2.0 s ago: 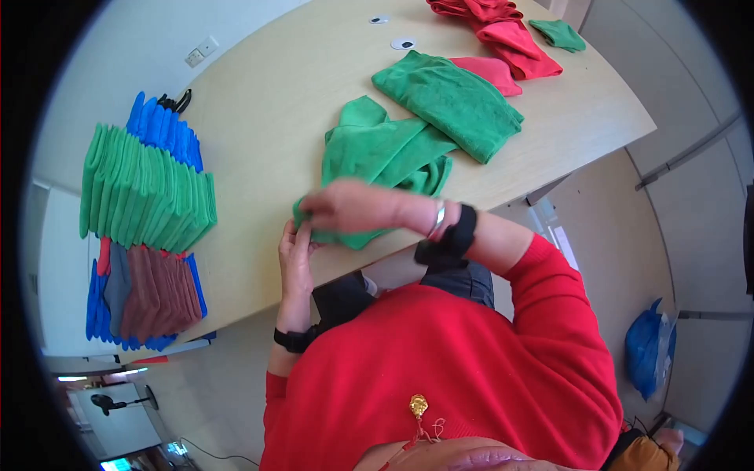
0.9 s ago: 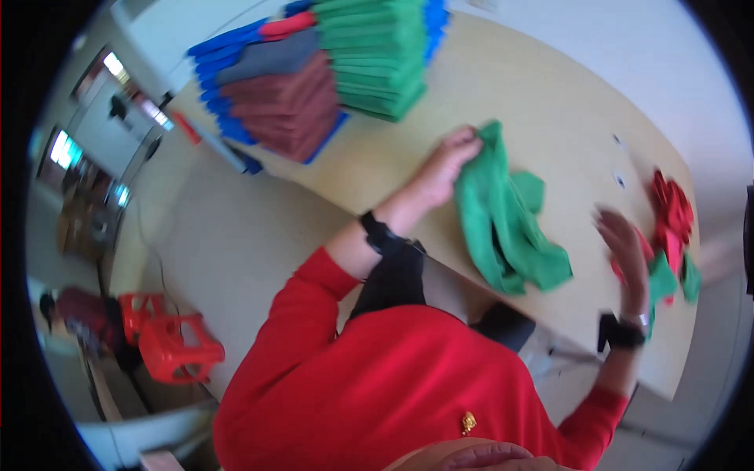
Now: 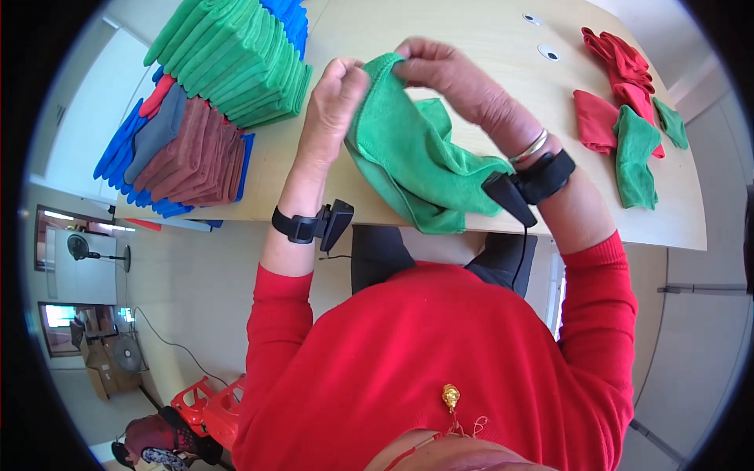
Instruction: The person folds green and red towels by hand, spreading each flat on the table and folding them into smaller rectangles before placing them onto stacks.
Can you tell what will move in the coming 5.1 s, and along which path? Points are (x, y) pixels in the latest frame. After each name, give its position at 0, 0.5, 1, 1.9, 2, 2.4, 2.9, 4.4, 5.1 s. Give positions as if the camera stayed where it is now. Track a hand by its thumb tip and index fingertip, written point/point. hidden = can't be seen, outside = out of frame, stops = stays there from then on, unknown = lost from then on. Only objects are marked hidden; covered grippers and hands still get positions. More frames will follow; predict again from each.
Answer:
green towel: (415, 153) (436, 139) (437, 138) (453, 104) (451, 63) (474, 93) (451, 150) (434, 146) (430, 124)
left hand: (357, 69)/(366, 68) (390, 65)/(370, 39) (283, 120)/(280, 114) (232, 24)/(221, 22) outside/(204, 3) (248, 147)/(251, 134) (263, 205)/(264, 193) (438, 147)/(435, 135) (442, 160)/(443, 150)
right hand: (390, 72)/(384, 72) (391, 33)/(399, 39) (511, 117)/(512, 113) (635, 88)/(633, 86) (649, 50)/(647, 50) (607, 154)/(605, 140) (591, 209)/(586, 191) (452, 146)/(446, 125) (441, 143)/(442, 130)

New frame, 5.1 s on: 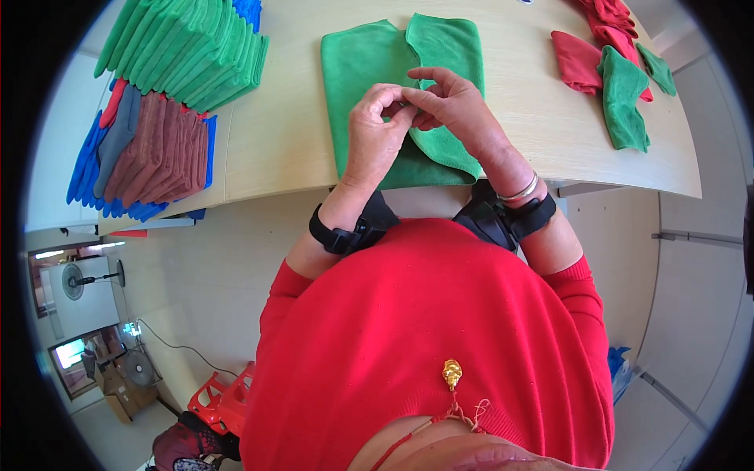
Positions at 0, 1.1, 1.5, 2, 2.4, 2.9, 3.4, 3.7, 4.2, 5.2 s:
green towel: (395, 71) (414, 44) (411, 27) outside (411, 81) (375, 110) (381, 103) stops
left hand: (412, 107)/(412, 95) (222, 65)/(223, 57) outside outside (309, 138)/(310, 130) (258, 145)/(259, 137) (403, 202)/(415, 179) (396, 191)/(412, 175) (386, 196)/(409, 173) (387, 190)/(407, 172)
right hand: (409, 88)/(409, 76) outside outside unknown

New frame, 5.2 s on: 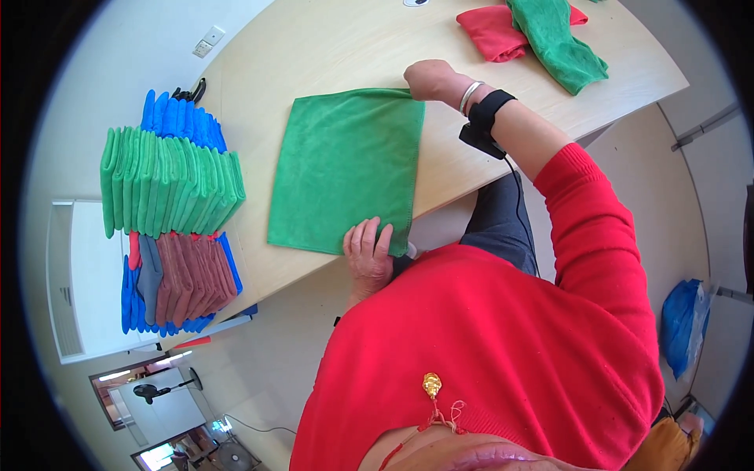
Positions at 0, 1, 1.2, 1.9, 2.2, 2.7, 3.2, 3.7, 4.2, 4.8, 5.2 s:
left hand: (382, 245)/(388, 225) (293, 265)/(299, 244) (295, 248)/(293, 230) (323, 225)/(300, 208) (320, 173)/(301, 156) (313, 162)/(291, 151) (315, 137)/(294, 128) unknown
right hand: (421, 87)/(420, 86) (450, 147)/(457, 148) (446, 141)/(454, 135) (412, 124)/(407, 94) (346, 144)/(331, 118) (370, 98)/(360, 77) (343, 116)/(329, 96) (345, 103)/(336, 84) (362, 86)/(357, 67) (361, 86)/(355, 68) unknown

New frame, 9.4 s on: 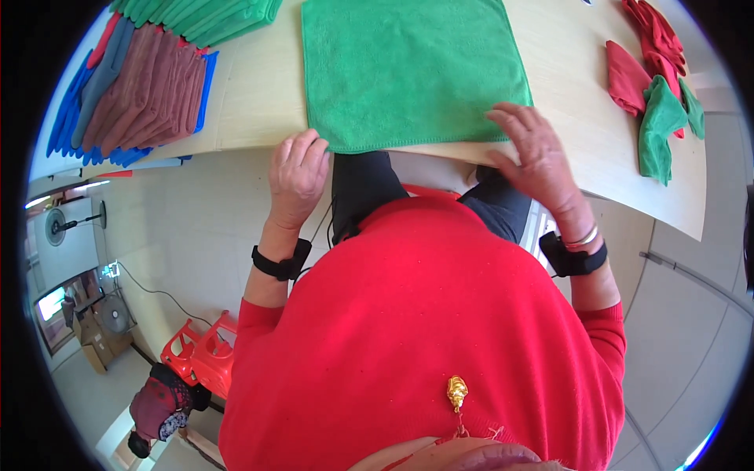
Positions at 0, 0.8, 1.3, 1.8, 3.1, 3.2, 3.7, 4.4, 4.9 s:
green towel: (412, 73) (405, 55) (416, 74) (417, 66) (417, 76) (416, 80) stops
left hand: (322, 154)/(323, 141) (309, 143)/(305, 136) (302, 75)/(299, 75) (323, 35)/(318, 37) (310, 93)/(293, 69) (313, 101)/(292, 76) (323, 99)/(290, 77) (318, 62)/(298, 39) (331, 62)/(310, 34)
right hand: (500, 147)/(494, 117) (524, 122)/(516, 108) (532, 81)/(528, 82) (514, 45)/(513, 53) (529, 91)/(536, 80) (527, 96)/(535, 83) (524, 108)/(538, 89) (521, 67)/(531, 51) (501, 70)/(518, 41)

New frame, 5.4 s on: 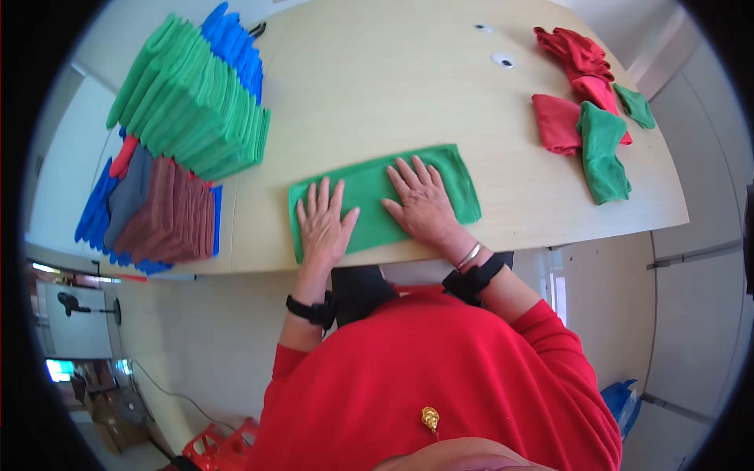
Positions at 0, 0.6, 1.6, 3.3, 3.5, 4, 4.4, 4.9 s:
left hand: (354, 211)/(338, 181) (310, 214)/(289, 194) (330, 202)/(312, 179) (362, 209)/(350, 182) (366, 212)/(352, 186) (355, 207)/(336, 182) (335, 207)/(315, 187) (317, 211)/(297, 192)
right hand: (386, 201)/(396, 166) (429, 182)/(447, 152) (401, 182)/(408, 153) (372, 210)/(372, 179) (373, 212)/(372, 180) (393, 204)/(389, 173) (425, 190)/(426, 160) (459, 182)/(463, 154)

